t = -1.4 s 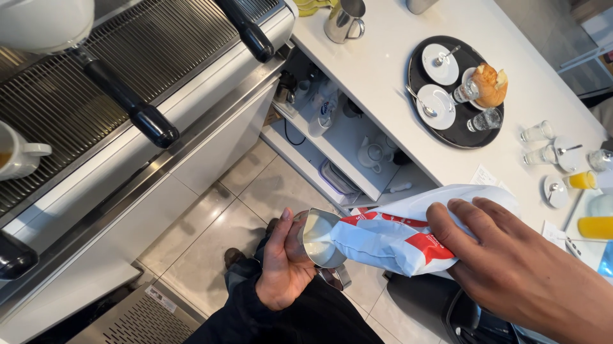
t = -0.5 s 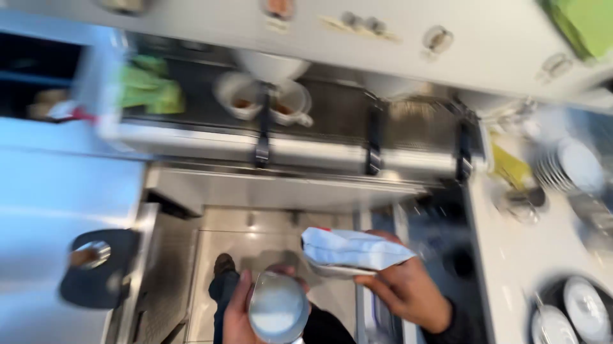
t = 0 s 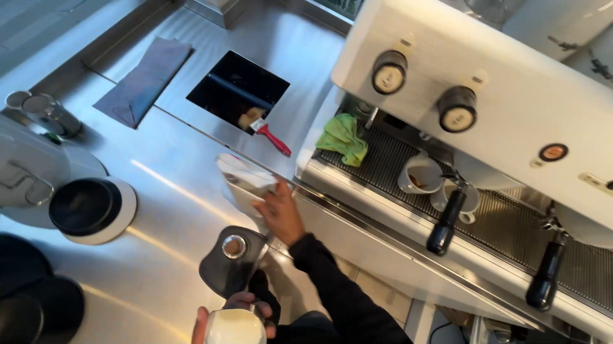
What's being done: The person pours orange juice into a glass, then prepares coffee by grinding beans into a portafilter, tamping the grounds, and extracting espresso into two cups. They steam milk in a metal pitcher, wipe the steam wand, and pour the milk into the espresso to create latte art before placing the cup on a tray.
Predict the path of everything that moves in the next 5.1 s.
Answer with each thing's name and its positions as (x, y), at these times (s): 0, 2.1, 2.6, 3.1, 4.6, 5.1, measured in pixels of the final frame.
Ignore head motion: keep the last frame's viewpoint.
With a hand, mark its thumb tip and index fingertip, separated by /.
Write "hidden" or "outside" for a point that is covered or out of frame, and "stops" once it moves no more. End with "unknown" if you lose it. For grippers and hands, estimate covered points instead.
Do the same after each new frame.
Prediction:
steel milk pitcher: (236, 327) hidden hidden (353, 328) (266, 331) outside
white and red milk bag: (249, 186) hidden hidden hidden (189, 164) (189, 164)
yellow cloth: outside outside outside (512, 342) (406, 293) (383, 206)
right hand: (253, 207)/(263, 207) outside outside (534, 340)/(542, 337) (408, 299)/(413, 283) (370, 226)/(383, 206)

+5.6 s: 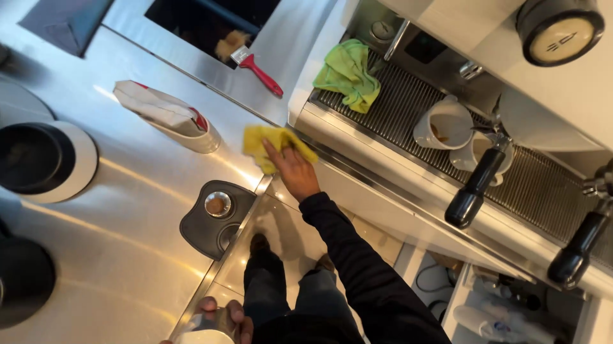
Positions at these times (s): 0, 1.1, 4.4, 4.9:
steel milk pitcher: (208, 331) (189, 330) hidden hidden
yellow cloth: (273, 145) (285, 159) (471, 332) outside
left hand: (164, 336)/(211, 303) (168, 328)/(184, 307) unknown
right hand: (285, 157)/(275, 134) (297, 165)/(295, 149) outside/(516, 341) outside

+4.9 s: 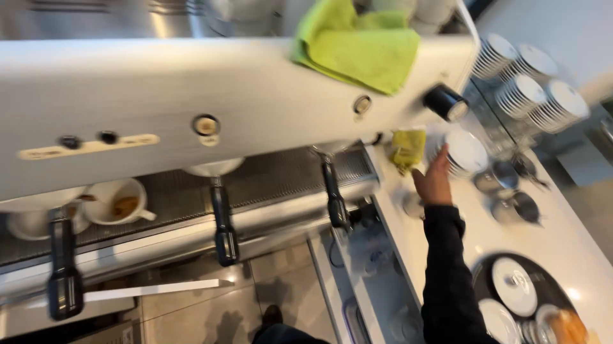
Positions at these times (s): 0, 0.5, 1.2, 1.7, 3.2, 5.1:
green cloth: outside outside outside (22, 198) hidden outside
right hand: (413, 170)/(445, 146) (241, 329)/(240, 315) outside outside outside unknown

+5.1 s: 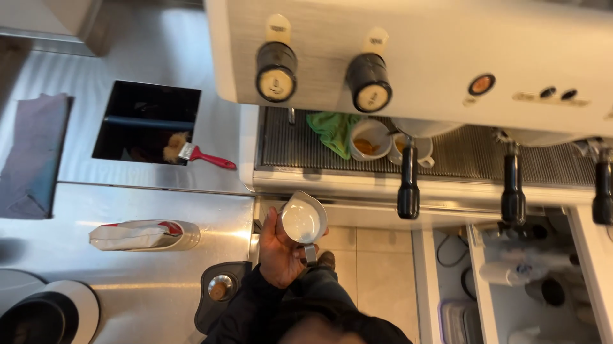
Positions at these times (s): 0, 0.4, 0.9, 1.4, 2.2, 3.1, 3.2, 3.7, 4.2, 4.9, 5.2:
steel steam wand: (291, 116) (295, 119) (299, 165) stops
left hand: (267, 207)/(304, 204) (261, 207)/(299, 207) (273, 209)/(302, 212) (271, 196)/(300, 197) (273, 198)/(299, 192) (274, 200)/(299, 199) (274, 199)/(302, 202) (273, 202)/(298, 197) (276, 202)/(304, 199) (272, 197)/(300, 195) (274, 197)/(299, 192)
right hand: (281, 326)/(288, 299) (291, 131)/(294, 121) (288, 165)/(301, 160) (274, 88)/(256, 55) (268, 110)/(262, 71) (295, 88)/(275, 54) (297, 80)/(271, 52) (298, 85)/(272, 54) (297, 119)/(280, 61) (316, 206)/(299, 196) (315, 208)/(300, 198)

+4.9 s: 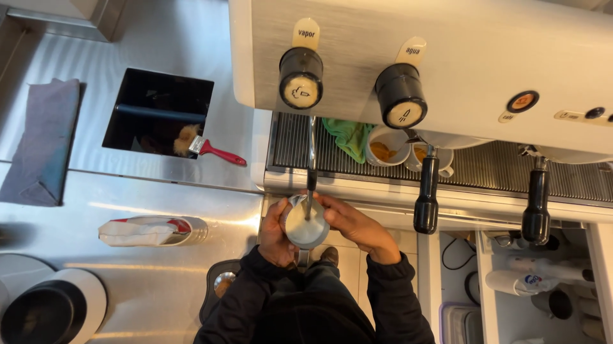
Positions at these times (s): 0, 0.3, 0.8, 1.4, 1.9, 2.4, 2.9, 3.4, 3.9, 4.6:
left hand: (284, 199)/(313, 198) (286, 198)/(311, 195) (277, 202)/(310, 197) (260, 223)/(277, 223) (306, 260)/(313, 265) (303, 260)/(314, 259) (304, 260)/(312, 264) (304, 259)/(314, 264) (304, 260)/(312, 267) (303, 263)/(307, 270)
right hand: (330, 212)/(312, 199) (328, 214)/(312, 200) (328, 213)/(315, 201) (328, 215)/(311, 203) (328, 215)/(318, 202) (332, 188)/(303, 200) (323, 189)/(290, 204) stops

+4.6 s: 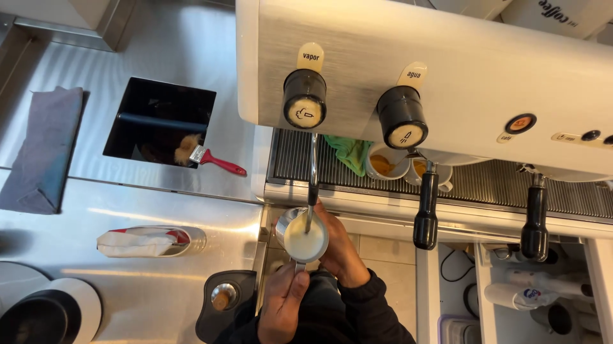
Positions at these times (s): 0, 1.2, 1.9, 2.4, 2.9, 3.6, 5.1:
steel milk pitcher: (303, 234) (305, 233) (304, 229) (303, 228) (303, 228) (303, 235) (295, 248)
green cloth: (349, 153) (349, 153) (349, 153) (349, 153) (349, 153) (349, 153) (331, 213)
black steam knob: (305, 99) (305, 99) (305, 99) (305, 99) (305, 99) (290, 96) (313, 91)
left hand: (303, 272)/(307, 279) (304, 269)/(309, 273) (304, 268)/(306, 277) (302, 267)/(305, 279) (301, 268)/(303, 280) (304, 270)/(304, 279) (288, 279)/(287, 295)
right hand: (321, 200)/(293, 211) (320, 199)/(296, 208) (320, 198)/(300, 206) (320, 197)/(301, 206) (318, 196)/(299, 204) (258, 89)/(284, 19) (349, 208)/(337, 194)

